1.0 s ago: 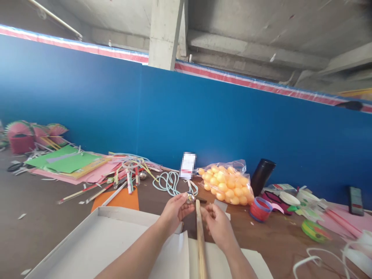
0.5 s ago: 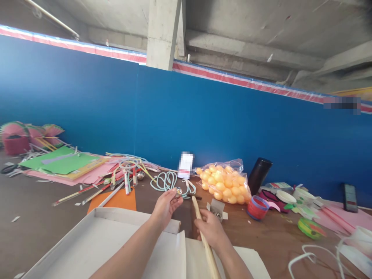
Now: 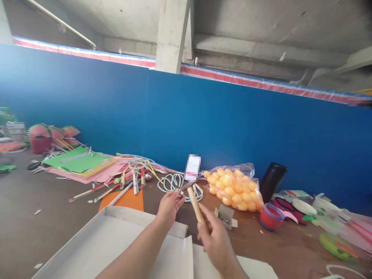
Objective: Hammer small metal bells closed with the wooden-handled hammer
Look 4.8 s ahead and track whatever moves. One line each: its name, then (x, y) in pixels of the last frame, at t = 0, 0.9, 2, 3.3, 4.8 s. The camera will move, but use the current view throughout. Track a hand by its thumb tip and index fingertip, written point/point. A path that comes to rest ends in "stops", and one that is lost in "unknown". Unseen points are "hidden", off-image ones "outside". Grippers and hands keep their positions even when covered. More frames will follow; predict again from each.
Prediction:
wooden-handled hammer: (201, 219) (199, 221) (199, 221) (199, 220) (201, 240)
right hand: (201, 221)/(201, 203) (201, 225)/(197, 204) (201, 225)/(197, 205) (200, 226)/(196, 206) (199, 228)/(197, 220)

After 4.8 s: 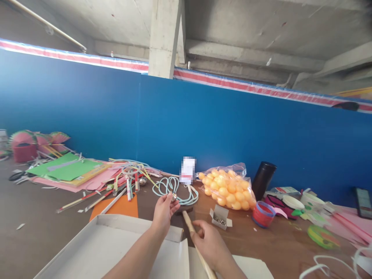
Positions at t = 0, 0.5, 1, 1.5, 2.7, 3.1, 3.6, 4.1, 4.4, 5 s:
small shiny metal bell: (174, 197) (175, 197) (176, 198) (176, 198) (178, 198) (178, 199) (178, 198) (179, 198) (179, 198) (188, 203)
small open cardboard box of metal pins: (220, 218) (220, 218) (220, 218) (220, 218) (216, 222) (216, 222) (215, 223) (215, 229) (214, 230) hidden
left hand: (172, 193)/(171, 196) (173, 194)/(173, 196) (175, 193)/(173, 195) (174, 194)/(174, 195) (177, 194)/(176, 196) (177, 194)/(176, 196) (178, 194)/(177, 196) (178, 194)/(177, 197) (179, 194)/(177, 196) (186, 198)/(186, 202)
right hand: (195, 230)/(192, 222) (218, 211)/(214, 210) (217, 214)/(215, 219) (217, 218)/(216, 223) (218, 230)/(217, 232) (217, 229)/(216, 229) (216, 230)/(219, 233) (216, 223)/(215, 227) (210, 212)/(213, 221) (204, 215)/(202, 213)

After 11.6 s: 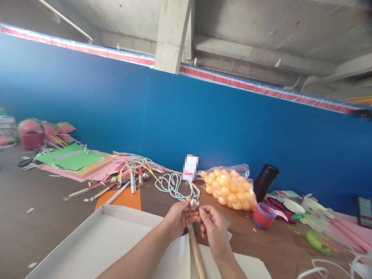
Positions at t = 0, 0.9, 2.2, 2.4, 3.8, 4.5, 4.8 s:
wooden-handled hammer: (194, 243) (192, 234) (198, 221) stops
small shiny metal bell: (194, 204) (185, 195) (178, 192) (179, 192) stops
left hand: (189, 196)/(196, 205) (184, 191)/(184, 193) (179, 189)/(178, 188) stops
right hand: (202, 209)/(200, 212) (194, 237)/(193, 232) (195, 217)/(195, 205) stops

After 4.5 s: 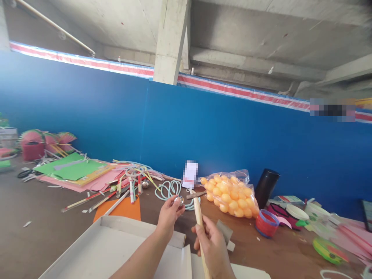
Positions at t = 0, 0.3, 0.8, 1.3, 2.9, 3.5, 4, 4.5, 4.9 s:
wooden-handled hammer: (201, 231) (200, 231) (201, 230) (197, 233) (195, 251) stops
tiny metal pin: hidden hidden hidden hidden hidden hidden (216, 220) (208, 223) (208, 216)
left hand: (180, 198)/(179, 196) (180, 198)/(180, 196) (180, 197)/(180, 195) (179, 197)/(178, 196) (183, 199)/(181, 198) (183, 199)/(181, 198) (183, 199)/(182, 198) (185, 200)/(183, 199) (187, 201)/(186, 199)
right hand: (198, 224)/(196, 214) (197, 224)/(196, 214) (198, 224)/(196, 213) (194, 228)/(192, 217) (220, 233)/(220, 241) (222, 225)/(221, 231) (217, 221)/(216, 223) (209, 220)/(210, 224) (212, 217)/(209, 220)

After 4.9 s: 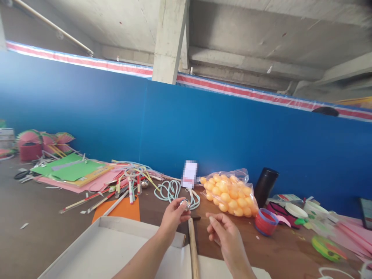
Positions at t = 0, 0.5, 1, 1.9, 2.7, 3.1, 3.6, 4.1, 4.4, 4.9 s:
small shiny metal bell: (185, 205) (195, 212) (197, 214) (197, 215) (197, 216) (198, 216) (197, 216) (197, 217) (197, 218) (193, 213)
tiny metal pin: (208, 215) (200, 218) (200, 218) (201, 218) (201, 218) (201, 218) (201, 219) (200, 219) (200, 221) hidden
left hand: (187, 201)/(186, 199) (193, 208)/(197, 204) (197, 213)/(200, 206) (198, 214)/(200, 207) (198, 214)/(200, 208) (198, 214)/(200, 209) (198, 214)/(200, 209) (199, 216)/(202, 210) (200, 217)/(202, 211) (195, 210)/(195, 205)
right hand: (211, 217)/(209, 219) (204, 217)/(202, 222) (204, 217)/(202, 217) (204, 218)/(204, 218) (205, 218)/(203, 221) stops

